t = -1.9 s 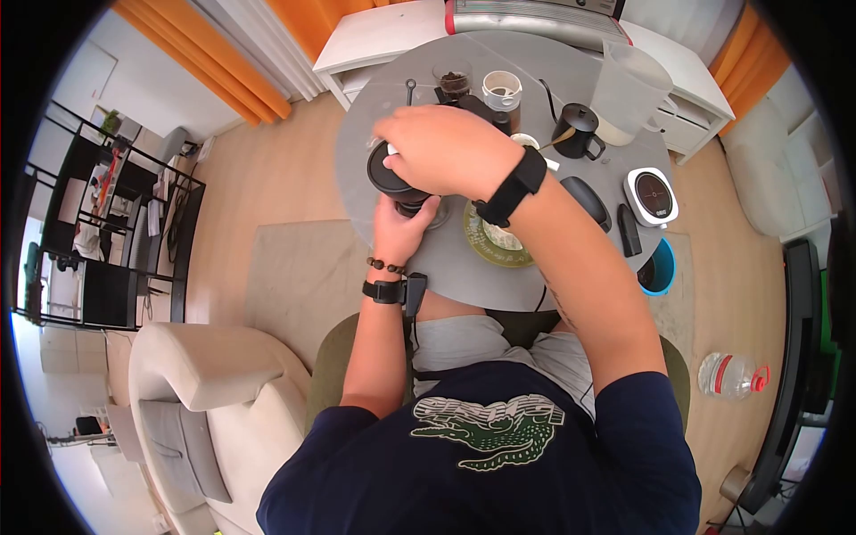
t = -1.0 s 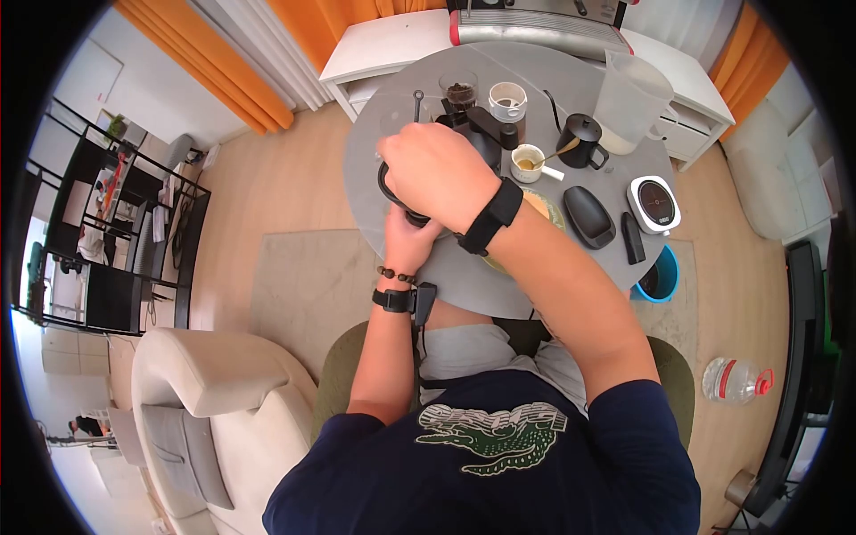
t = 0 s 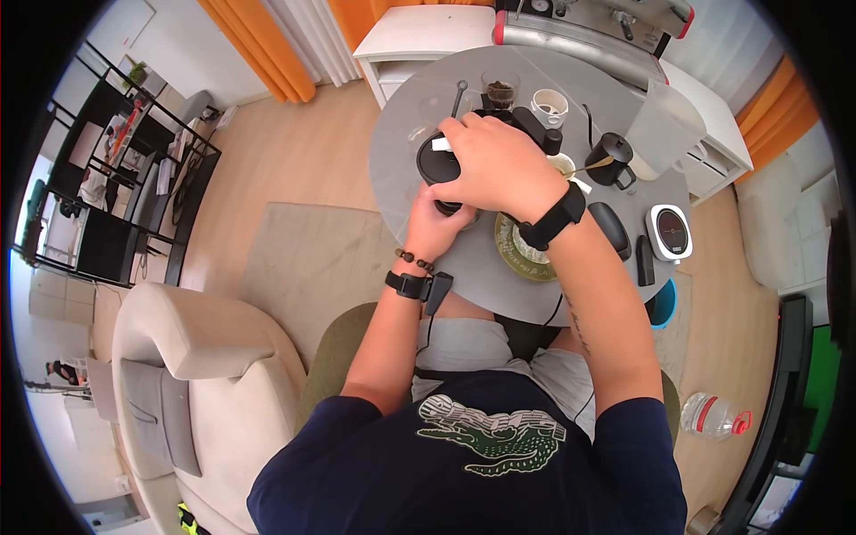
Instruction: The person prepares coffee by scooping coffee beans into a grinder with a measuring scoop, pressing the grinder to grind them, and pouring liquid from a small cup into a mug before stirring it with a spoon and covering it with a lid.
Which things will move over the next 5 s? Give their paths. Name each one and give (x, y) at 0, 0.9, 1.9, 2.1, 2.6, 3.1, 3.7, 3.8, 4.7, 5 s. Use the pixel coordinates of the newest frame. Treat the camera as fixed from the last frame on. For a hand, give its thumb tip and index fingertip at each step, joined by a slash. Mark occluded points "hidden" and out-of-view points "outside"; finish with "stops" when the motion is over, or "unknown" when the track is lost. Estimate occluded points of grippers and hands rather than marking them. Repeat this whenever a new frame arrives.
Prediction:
small white grinder cap: (441, 144) (439, 146) (482, 124) (493, 213) hidden hidden hidden hidden (475, 253) (475, 253)
round black grinder lid: (441, 160) (441, 160) (441, 160) (441, 160) (441, 160) (441, 160) (443, 160) (441, 159) (548, 143) (636, 269)
left hand: (470, 202)/(466, 194) (475, 201)/(457, 177) (474, 202)/(456, 178) (473, 201)/(457, 178) (474, 201)/(459, 180) (474, 201)/(454, 177) (468, 197)/(456, 169) (468, 197)/(457, 170) (482, 197)/(448, 157) (482, 197)/(447, 161)
right hand: (442, 188)/(457, 141) (451, 154)/(455, 145) (487, 138)/(487, 123) (502, 220)/(503, 206) (490, 267)/(489, 263) (486, 255)/(484, 251) (447, 197)/(472, 136) (441, 195)/(465, 134) (530, 178)/(558, 122) (615, 284)/(639, 246)

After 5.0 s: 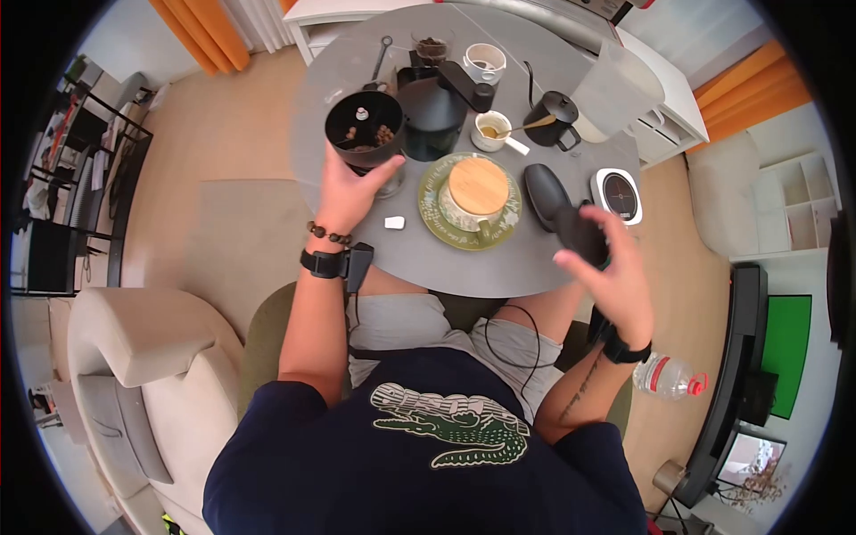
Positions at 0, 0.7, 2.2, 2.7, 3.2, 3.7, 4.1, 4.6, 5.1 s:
round black grinder lid: (580, 238) (532, 248) hidden hidden hidden hidden hidden (554, 238) (554, 238)
left hand: (400, 161)/(362, 123) (400, 161)/(358, 118) (401, 170)/(373, 123) (404, 176)/(378, 127) (407, 185)/(376, 130) (405, 184)/(383, 137) (404, 187)/(386, 144) (400, 184)/(388, 157) (400, 182)/(387, 160)
right hand: (556, 257)/(584, 213) (510, 273)/(541, 233) (346, 169)/(376, 98) (355, 168)/(364, 98) (366, 166)/(370, 95) (363, 161)/(355, 97) (371, 163)/(362, 94) (351, 166)/(370, 101) (366, 161)/(369, 99)

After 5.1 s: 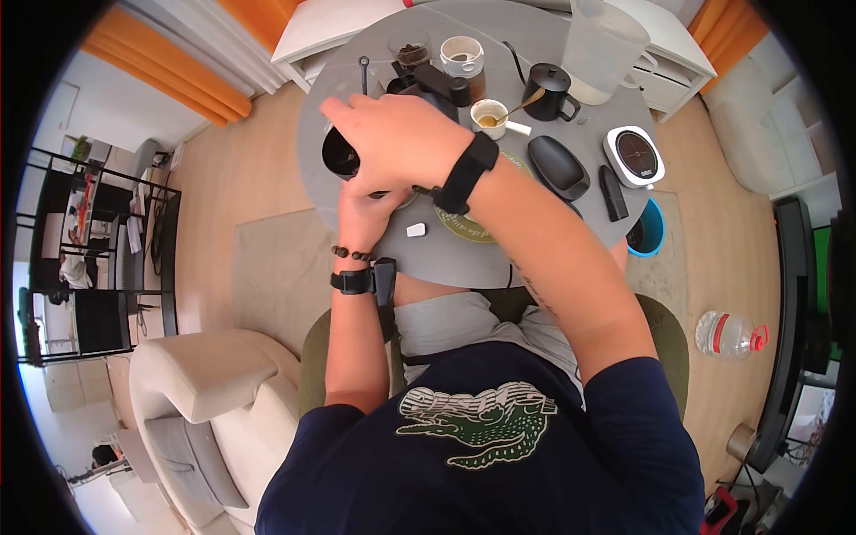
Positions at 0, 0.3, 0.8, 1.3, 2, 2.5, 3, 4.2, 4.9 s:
black coffee grinder hopper: (350, 151) (351, 149) (350, 152) (350, 152) (349, 152) (346, 152) (351, 152) (355, 112) (340, 99)
clear glass grinder jar: hidden hidden hidden hidden hidden hidden hidden (386, 178) (365, 183)
left hand: (408, 190)/(392, 171) (396, 183)/(387, 167) (401, 181)/(391, 158) (406, 186)/(392, 165) (406, 185)/(392, 162) (401, 185)/(389, 165) (397, 180)/(388, 162) (418, 193)/(372, 149) (396, 189)/(340, 155)
right hand: (363, 179)/(349, 122) (369, 179)/(349, 124) (371, 178)/(333, 125) (362, 182)/(342, 123) (367, 169)/(337, 122) (359, 179)/(345, 121) (359, 177)/(343, 118) (367, 145)/(353, 83) (356, 137)/(361, 97)

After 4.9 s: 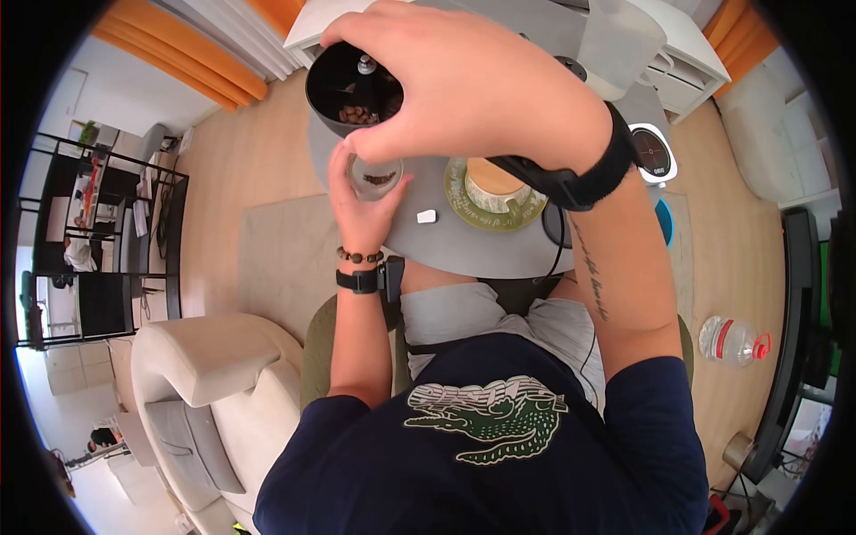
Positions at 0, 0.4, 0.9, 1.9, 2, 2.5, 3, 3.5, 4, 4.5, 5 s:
black coffee grinder hopper: (356, 88) (397, 64) (580, 32) (375, 135) (380, 140) (388, 143) stops
clear glass grinder jar: (376, 173) (363, 160) (370, 129) (300, 189) (304, 188) (317, 179) (321, 177) (435, 137) (598, 98) (569, 100) (562, 94)
left hand: (407, 180)/(352, 143) (399, 175)/(330, 143) (409, 153)/(342, 96) (334, 181)/(285, 178) (336, 182)/(287, 179) (351, 175)/(296, 170) (354, 177)/(295, 166) (477, 172)/(392, 103) (559, 142)/(524, 75) (509, 150)/(505, 126) (456, 151)/(457, 139)
right hand: (372, 129)/(377, 86) (415, 119)/(413, 78) (583, 34)/outside (374, 157)/(383, 107) (375, 162)/(379, 113) (385, 163)/(384, 116) (383, 160)/(390, 113) (471, 198)/(442, 96) (573, 137)/(600, 72) (555, 127)/(571, 79) (553, 121)/(568, 68)

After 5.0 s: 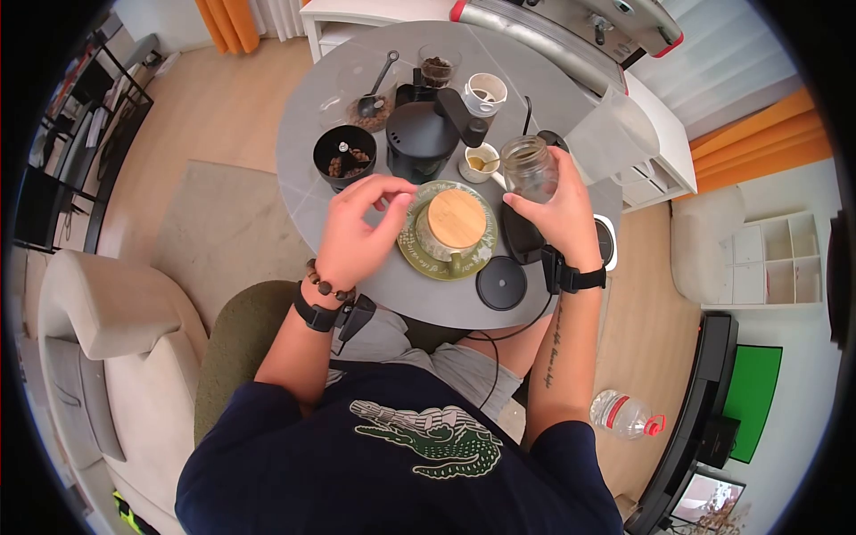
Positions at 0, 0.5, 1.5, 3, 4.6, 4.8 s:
clear glass grinder jar: (531, 171) (522, 165) (515, 159) (495, 156) stops
left hand: (404, 198)/(410, 187) (365, 195)/(368, 190) (371, 202)/(375, 210) stops
right hand: (510, 195)/(549, 148) (507, 194)/(539, 145) (518, 187)/(529, 130) (523, 174)/(497, 124) (521, 143)/(486, 117) (520, 144)/(485, 116)

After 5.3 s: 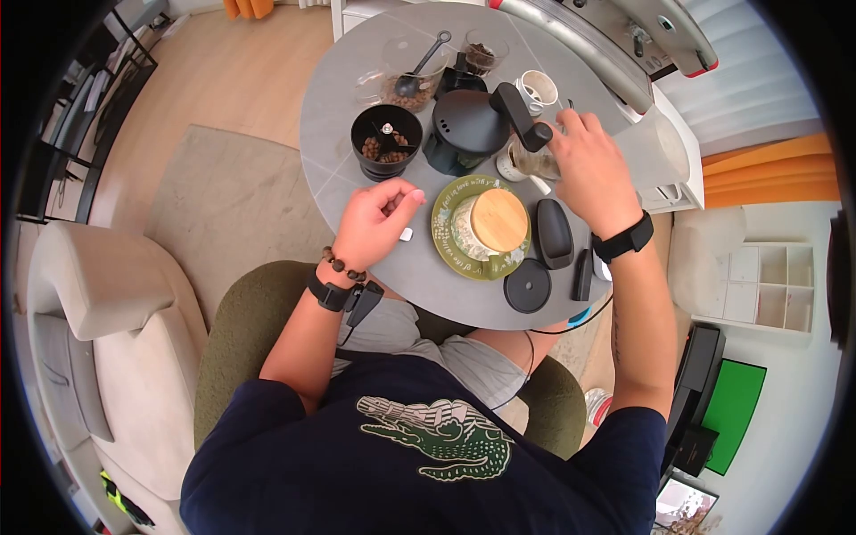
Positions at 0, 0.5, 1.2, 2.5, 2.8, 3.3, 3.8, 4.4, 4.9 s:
black coffee grinder hopper: (387, 139) (387, 139) (387, 139) (285, 106) (278, 114) (303, 109) (380, 101) (376, 110) (372, 107)
clear glass grinder jar: (544, 159) (547, 158) (622, 195) (368, 168) (366, 149) (374, 142) (384, 162) stops
left hand: (416, 195)/(418, 203) (419, 195)/(417, 203) (413, 196)/(409, 196) (325, 115)/(237, 60) (311, 122)/(231, 71) (341, 125)/(258, 62) (420, 127)/(353, 41) (406, 137)/(355, 58) (391, 176)/(361, 99)
right hand: (566, 151)/(542, 123) (577, 164)/(549, 119) (599, 213)/(636, 181) (347, 206)/(409, 142) (339, 185)/(389, 131) (353, 176)/(400, 128) (463, 221)/(525, 152) (605, 264)/(617, 246) (595, 238)/(614, 204)

